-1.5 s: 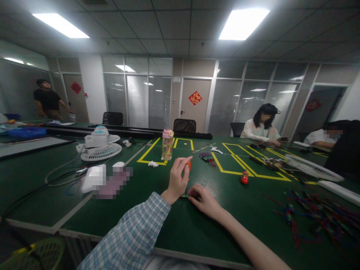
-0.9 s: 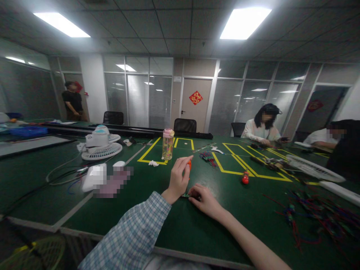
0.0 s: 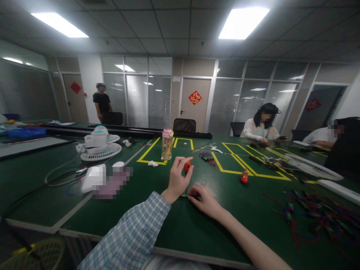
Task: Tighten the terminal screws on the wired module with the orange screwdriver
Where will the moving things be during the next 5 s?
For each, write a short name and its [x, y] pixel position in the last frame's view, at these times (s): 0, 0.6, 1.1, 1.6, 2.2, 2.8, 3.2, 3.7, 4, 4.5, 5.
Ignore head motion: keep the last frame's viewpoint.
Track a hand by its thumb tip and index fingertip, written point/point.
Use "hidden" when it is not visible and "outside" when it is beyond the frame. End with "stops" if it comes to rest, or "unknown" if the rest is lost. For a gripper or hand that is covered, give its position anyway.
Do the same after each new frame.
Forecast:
orange screwdriver: [187, 168] [186, 167] [187, 165] [188, 166] [190, 165] [196, 173] [200, 175] [200, 173] [197, 170] [200, 174] [196, 171]
small green wired module: [186, 196] [186, 196] [186, 195] [186, 196] [185, 195] [186, 193] [188, 191] [191, 187] stops
left hand: [191, 166]/[192, 159] [188, 166]/[192, 158] [186, 165]/[192, 157] [186, 165]/[192, 157] [188, 165]/[194, 158] [203, 165]/[204, 161] [211, 169]/[212, 167] [211, 167]/[209, 162] [207, 160]/[202, 159] [212, 168]/[206, 166] [201, 161]/[200, 160]
right hand: [192, 198]/[189, 197] [191, 198]/[188, 196] [190, 197]/[187, 197] [191, 197]/[188, 197] [191, 197]/[187, 198] [192, 194]/[189, 195] [194, 192]/[192, 193] [197, 188]/[195, 189] stops

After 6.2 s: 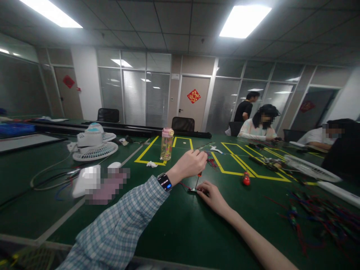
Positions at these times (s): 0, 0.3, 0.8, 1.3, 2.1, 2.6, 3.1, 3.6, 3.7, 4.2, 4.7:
orange screwdriver: [200, 173] [201, 171] [197, 172] [190, 172] [190, 171] [191, 171] [191, 170] [190, 167] stops
small green wired module: [193, 191] [192, 190] [191, 193] [188, 196] stops
left hand: [206, 163]/[205, 159] [208, 164]/[207, 160] [202, 164]/[204, 161] [194, 166]/[197, 162] [194, 165]/[196, 160] [194, 164]/[197, 158] [192, 164]/[196, 158] [194, 165]/[197, 158] [192, 165]/[196, 158] [191, 167]/[196, 163] [189, 165]/[196, 161]
right hand: [198, 191]/[196, 192] [198, 191]/[196, 191] [197, 194]/[194, 194] [193, 200]/[189, 197] [190, 198]/[189, 198] [194, 198]/[191, 199] stops

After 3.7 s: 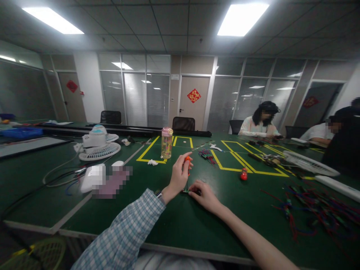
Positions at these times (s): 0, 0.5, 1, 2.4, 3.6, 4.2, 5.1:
orange screwdriver: [188, 163] [188, 163] [188, 163] [187, 168] [190, 172] [192, 168] [192, 165]
left hand: [188, 160]/[192, 154] [188, 162]/[192, 159] [186, 161]/[192, 157] [193, 165]/[196, 159] [194, 168]/[197, 160] [196, 165]/[200, 158] [196, 161]/[199, 157]
right hand: [191, 193]/[189, 193] [191, 193]/[189, 193] [191, 193]/[189, 193] [191, 193]/[189, 193] [192, 193]/[189, 193] [182, 199]/[179, 195] [126, 213]/[119, 210]

